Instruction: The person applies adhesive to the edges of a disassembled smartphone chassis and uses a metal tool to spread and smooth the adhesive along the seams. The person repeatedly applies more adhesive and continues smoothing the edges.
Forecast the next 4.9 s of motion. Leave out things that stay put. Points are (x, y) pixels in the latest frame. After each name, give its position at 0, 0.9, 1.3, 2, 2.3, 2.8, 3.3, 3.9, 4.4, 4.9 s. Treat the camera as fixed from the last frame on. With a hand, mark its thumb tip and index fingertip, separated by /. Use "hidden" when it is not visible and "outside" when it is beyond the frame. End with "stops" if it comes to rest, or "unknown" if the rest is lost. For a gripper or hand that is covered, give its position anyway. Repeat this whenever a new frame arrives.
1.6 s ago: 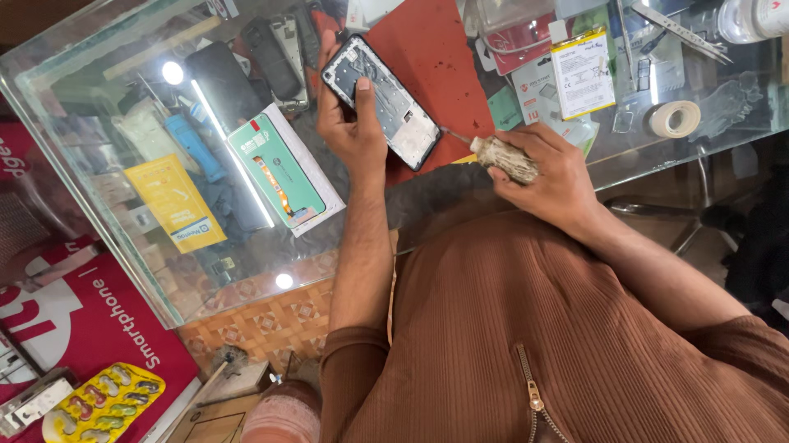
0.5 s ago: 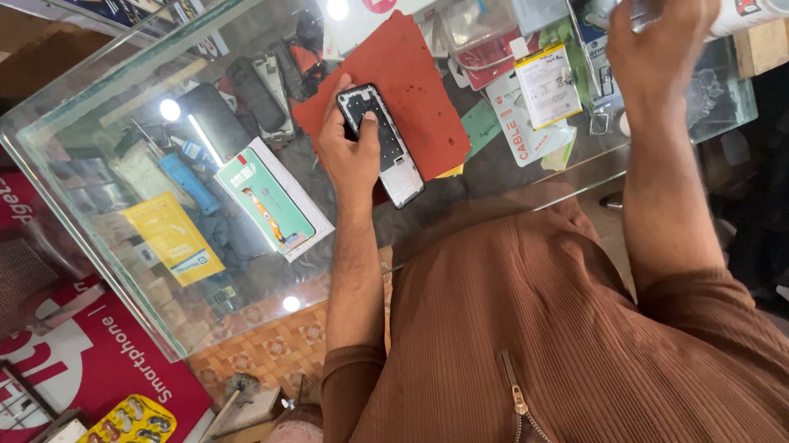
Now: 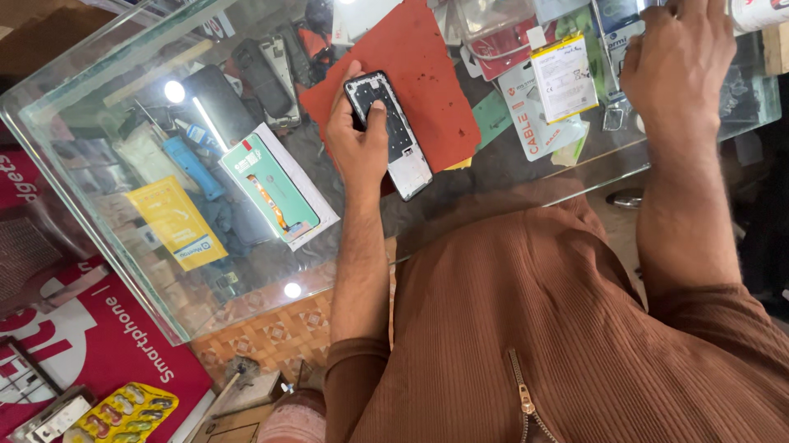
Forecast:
disassembled smartphone chassis: (388, 135) (375, 140) (390, 154) (391, 159) (392, 156) (393, 154) (396, 153) (400, 148) (401, 145) (384, 136)
metal tweezers: hidden (433, 81) (466, 131) (442, 106) (450, 113) (440, 110) (441, 113) (443, 117) (482, 179) (499, 189)
left hand: (376, 104)/(365, 75) (364, 110)/(353, 86) (377, 124)/(354, 90) (378, 126)/(361, 95) (378, 124)/(366, 99) (378, 123)/(367, 98) (381, 121)/(370, 97) (386, 115)/(374, 87) (389, 113)/(383, 94) (365, 112)/(342, 79)
right hand: (654, 52)/(656, 29) (413, 89)/(425, 74) (438, 119)/(432, 100) (409, 102)/(408, 84) (403, 104)/(399, 91) (396, 104)/(392, 91) (399, 101)/(397, 92) (409, 105)/(405, 93) (445, 167)/(440, 158) (463, 181)/(460, 167)

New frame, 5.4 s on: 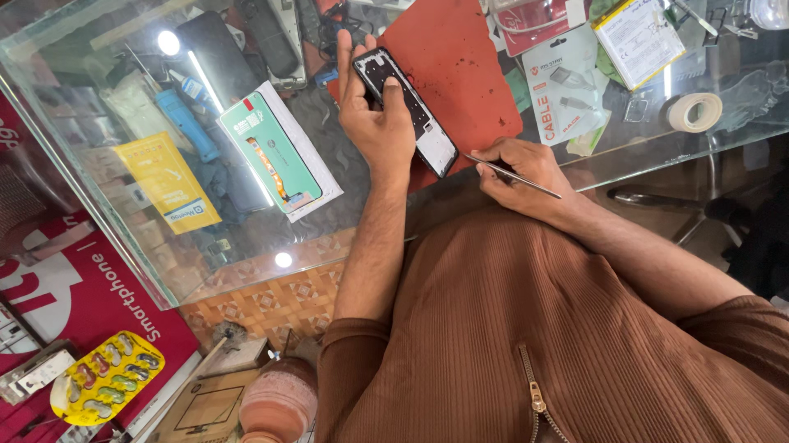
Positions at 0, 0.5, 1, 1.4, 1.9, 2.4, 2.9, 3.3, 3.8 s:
metal tweezers: (514, 176) (510, 177) (499, 177) (469, 138) (461, 119) (443, 90) (432, 70) (433, 69) (448, 75)
right hand: (481, 168)/(482, 155) (479, 168)/(481, 156) (471, 162)/(470, 149) (440, 122)/(437, 108) (430, 106)/(425, 86) (411, 75)/(412, 62) (398, 59)/(396, 40) (398, 57)/(398, 42) (407, 61)/(413, 49)

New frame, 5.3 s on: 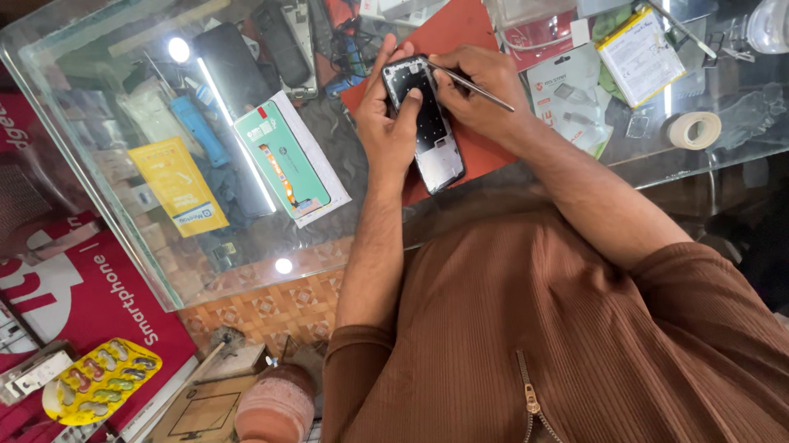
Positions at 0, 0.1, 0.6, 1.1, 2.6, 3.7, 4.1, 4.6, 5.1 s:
disassembled smartphone chassis: (424, 124) (422, 124) (423, 121) (425, 120) (428, 119) (429, 125) (429, 124) (422, 129) (406, 128)
metal tweezers: (475, 87) (474, 85) (472, 86) (472, 89) (510, 168) (485, 144) (485, 133) (469, 102) (455, 94)
left hand: (416, 91)/(409, 54) (414, 90)/(407, 53) (414, 89)/(405, 51) (417, 86)/(408, 48) (418, 86)/(410, 47) (418, 94)/(412, 58) (420, 92)/(411, 53) (412, 89)/(402, 46) (392, 81)/(385, 38)
right hand: (436, 75)/(437, 60) (437, 73)/(437, 58) (433, 74)/(434, 59) (438, 72)/(440, 56) (476, 153)/(470, 137) (462, 130)/(457, 110) (459, 116)/(454, 96) (437, 83)/(433, 63) (418, 77)/(415, 58)

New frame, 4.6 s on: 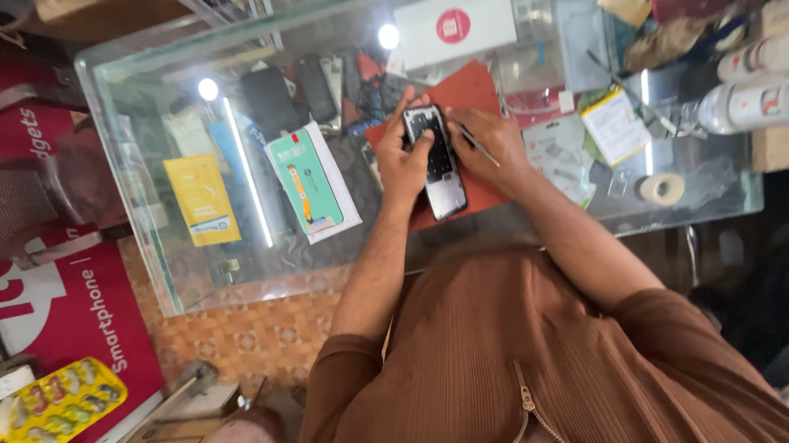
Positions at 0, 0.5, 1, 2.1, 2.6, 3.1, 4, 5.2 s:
disassembled smartphone chassis: (435, 162) (423, 159) (429, 162) (433, 164) (432, 161) (414, 148) (414, 167) (424, 191)
metal tweezers: (476, 144) (465, 137) (470, 138) (469, 144) (502, 215) (502, 196) (493, 189) (496, 197)
left hand: (430, 129)/(425, 95) (416, 120)/(413, 87) (425, 119)/(423, 89) (427, 125)/(422, 88) (427, 127)/(422, 97) (407, 143)/(365, 108) (415, 161)/(368, 134) (433, 187)/(399, 186)
right hand: (451, 126)/(449, 111) (435, 120)/(435, 106) (438, 121)/(438, 104) (443, 128)/(441, 110) (474, 205)/(473, 195) (475, 180)/(473, 167) (466, 172)/(465, 158) (471, 181)/(470, 168)

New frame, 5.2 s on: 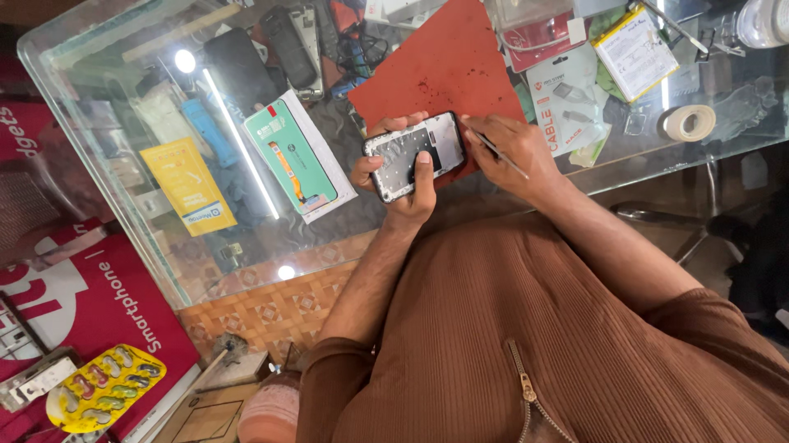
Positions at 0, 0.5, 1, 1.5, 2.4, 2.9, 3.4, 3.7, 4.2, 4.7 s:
disassembled smartphone chassis: (415, 156) (416, 162) (418, 165) (422, 165) (419, 164) (419, 167) (416, 171) (412, 172) (404, 166) (414, 171)
metal tweezers: (499, 153) (515, 193) (517, 198) (506, 198) (501, 198) (494, 177) (490, 174) (497, 183) (488, 174) (501, 163)
left hand: (425, 150)/(384, 154) (426, 155)/(386, 163) (428, 157)/(392, 166) (431, 156)/(397, 166) (427, 157)/(389, 164) (428, 160)/(388, 167) (426, 167)/(381, 170) (421, 167)/(377, 172) (413, 161)/(362, 160) (423, 164)/(378, 167)
right hand: (469, 137)/(467, 122) (483, 171)/(481, 157) (485, 179)/(482, 163) (484, 180)/(478, 160) (478, 171)/(473, 147) (474, 159)/(469, 135) (468, 153)/(464, 133) (471, 161)/(464, 143) (455, 147)/(451, 131) (467, 143)/(466, 135)

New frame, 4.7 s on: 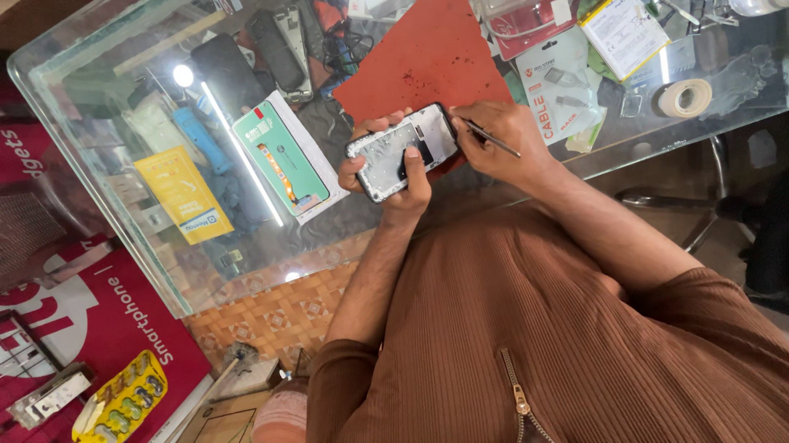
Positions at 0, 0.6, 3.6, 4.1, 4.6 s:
disassembled smartphone chassis: (402, 153) (405, 136) (394, 113) stops
metal tweezers: (491, 138) (583, 120) (579, 48) stops
left hand: (411, 146)/(364, 151) (412, 132)/(355, 117) (395, 107)/(332, 77) (399, 107)/(335, 77) (390, 103)/(336, 82)
right hand: (456, 122)/(454, 114) (551, 100)/(543, 67) unknown

